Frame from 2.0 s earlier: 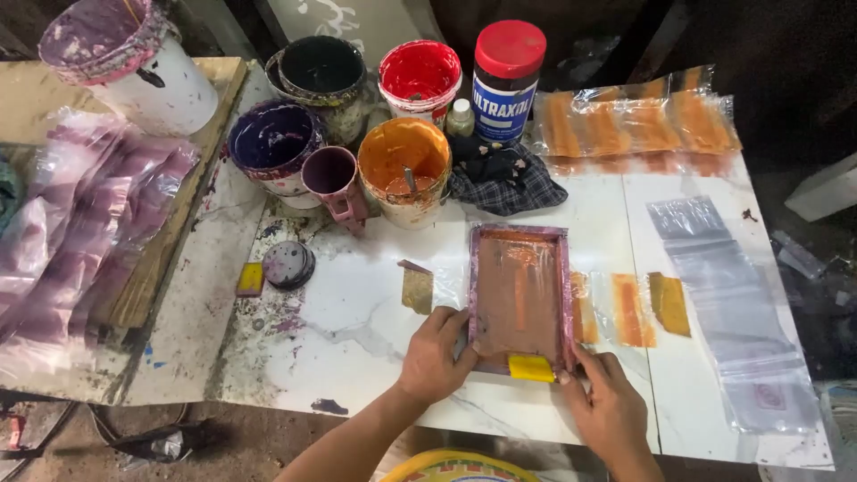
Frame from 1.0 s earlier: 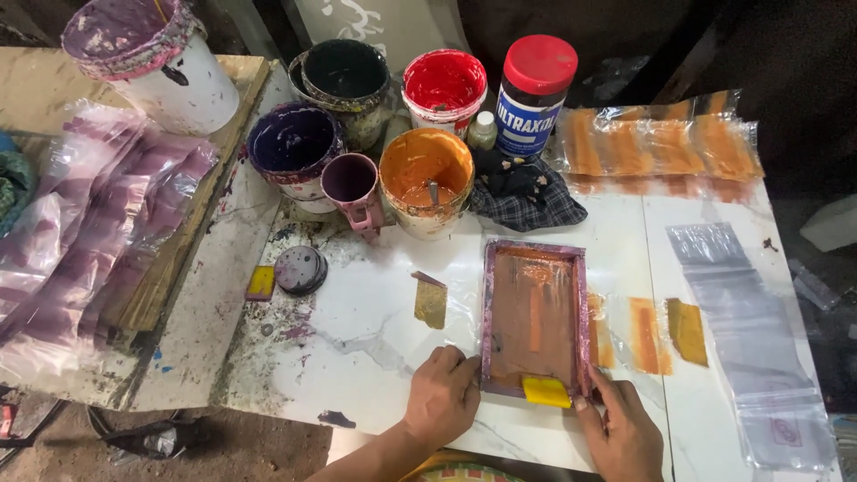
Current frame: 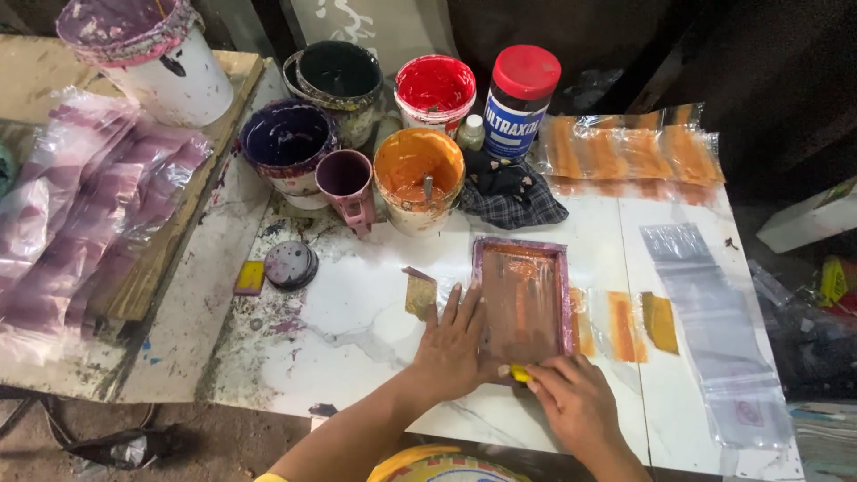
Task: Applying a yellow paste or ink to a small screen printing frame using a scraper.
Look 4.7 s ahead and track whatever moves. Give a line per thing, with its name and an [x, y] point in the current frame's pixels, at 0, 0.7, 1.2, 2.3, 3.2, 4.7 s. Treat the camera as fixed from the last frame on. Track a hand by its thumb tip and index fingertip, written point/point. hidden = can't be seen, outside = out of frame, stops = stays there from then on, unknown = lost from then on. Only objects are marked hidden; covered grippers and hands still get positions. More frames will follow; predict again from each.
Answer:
yellow squeegee scraper: [522, 374] [527, 355] [515, 323] [520, 273] [492, 349] [523, 293]
left hand: [514, 370]/[483, 301] [502, 390]/[483, 296] [499, 385]/[481, 300] [501, 382]/[482, 300] [493, 383]/[481, 288] [490, 386]/[484, 295]
right hand: [530, 382]/[530, 367] [539, 363]/[536, 364] [512, 341]/[515, 341] [528, 282]/[531, 278] [501, 355]/[506, 362] [528, 300]/[529, 295]

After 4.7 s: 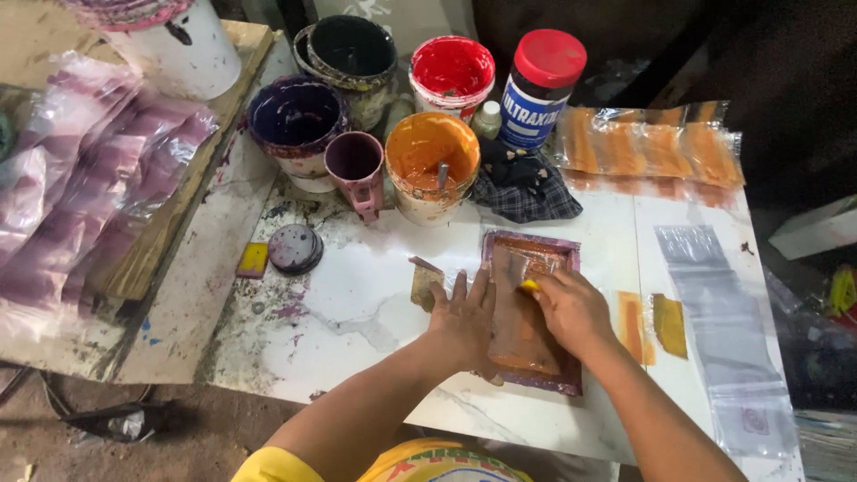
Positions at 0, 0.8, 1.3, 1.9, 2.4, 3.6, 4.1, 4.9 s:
yellow squeegee scraper: [530, 287] [525, 348] [560, 261] [541, 317] [517, 357] [528, 353] [544, 251] [516, 245]
right hand: [536, 294]/[537, 289] [551, 349]/[529, 348] [569, 270]/[571, 270] [550, 329]/[552, 330] [531, 366]/[525, 362] [546, 360]/[537, 360] [553, 261]/[554, 256] [525, 249]/[525, 252]

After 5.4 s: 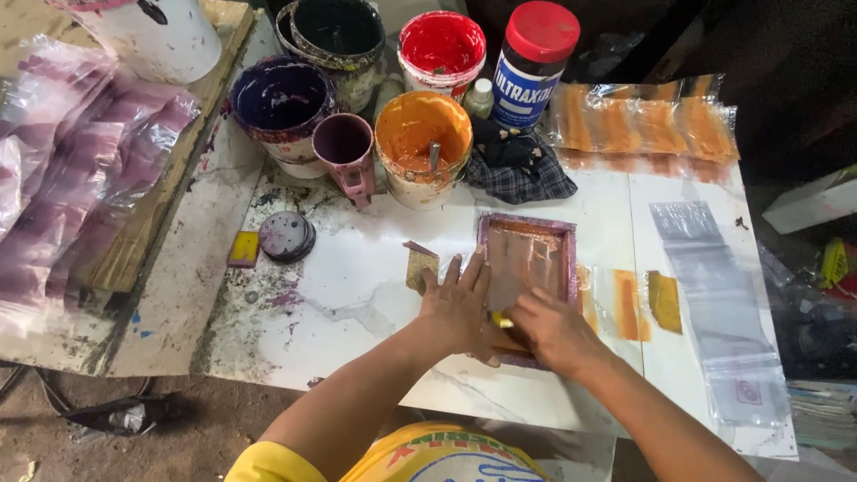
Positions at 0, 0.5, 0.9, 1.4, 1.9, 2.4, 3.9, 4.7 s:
yellow squeegee scraper: [503, 321] [526, 340] [534, 243] [525, 230] [523, 301] [535, 278] [524, 242] [518, 289]
right hand: [514, 324]/[518, 331] [538, 342]/[532, 338] [538, 254]/[542, 247] [540, 235]/[536, 239] [538, 307]/[534, 310] [533, 286]/[534, 280] [531, 252]/[532, 246] [532, 291]/[532, 303]

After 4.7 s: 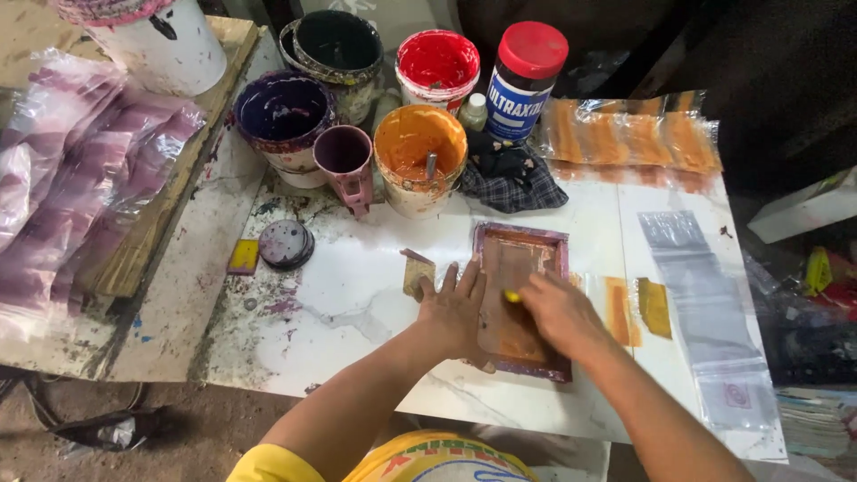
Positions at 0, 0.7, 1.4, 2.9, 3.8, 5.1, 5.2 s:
yellow squeegee scraper: [513, 296] [527, 260] [515, 243] [507, 253] [531, 276] [517, 339] [515, 323]
right hand: [527, 298]/[527, 310] [533, 269]/[533, 262] [524, 247]/[528, 253] [516, 255]/[516, 259] [536, 284]/[542, 283] [539, 351]/[524, 335] [519, 329]/[519, 324]

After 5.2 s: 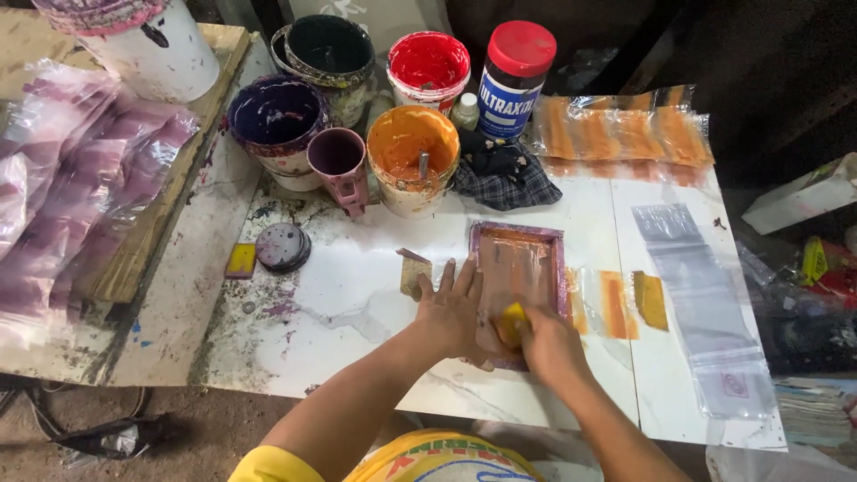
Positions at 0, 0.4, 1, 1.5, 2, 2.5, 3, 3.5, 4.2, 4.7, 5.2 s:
yellow squeegee scraper: [513, 319] [515, 260] [512, 254] [514, 339] [530, 255] [521, 246] [515, 281] [511, 326] [522, 248] [504, 235] [496, 344]
right hand: [517, 325]/[517, 320] [524, 270]/[526, 265] [521, 257]/[525, 265] [524, 347]/[520, 343] [538, 262]/[539, 258] [529, 253]/[530, 254] [525, 284]/[527, 292] [518, 337]/[519, 328] [528, 254]/[529, 251] [511, 239]/[513, 241] [504, 346]/[510, 350]

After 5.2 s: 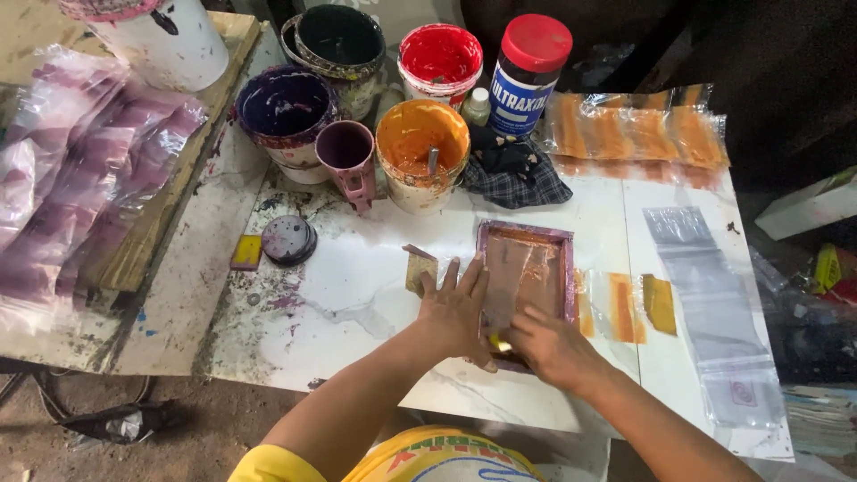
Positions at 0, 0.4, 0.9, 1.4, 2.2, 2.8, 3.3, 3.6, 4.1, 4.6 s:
yellow squeegee scraper: [501, 343] [535, 297] [523, 261] [521, 260] [519, 281] [523, 235] [521, 304] [523, 345] [528, 265] [527, 247]
right hand: [508, 345]/[514, 349] [540, 308]/[542, 301] [530, 267]/[533, 269] [529, 263]/[527, 269] [515, 294]/[520, 295] [533, 243]/[532, 242] [534, 310]/[535, 315] [542, 357]/[533, 348] [532, 274]/[533, 272] [533, 253]/[535, 252]

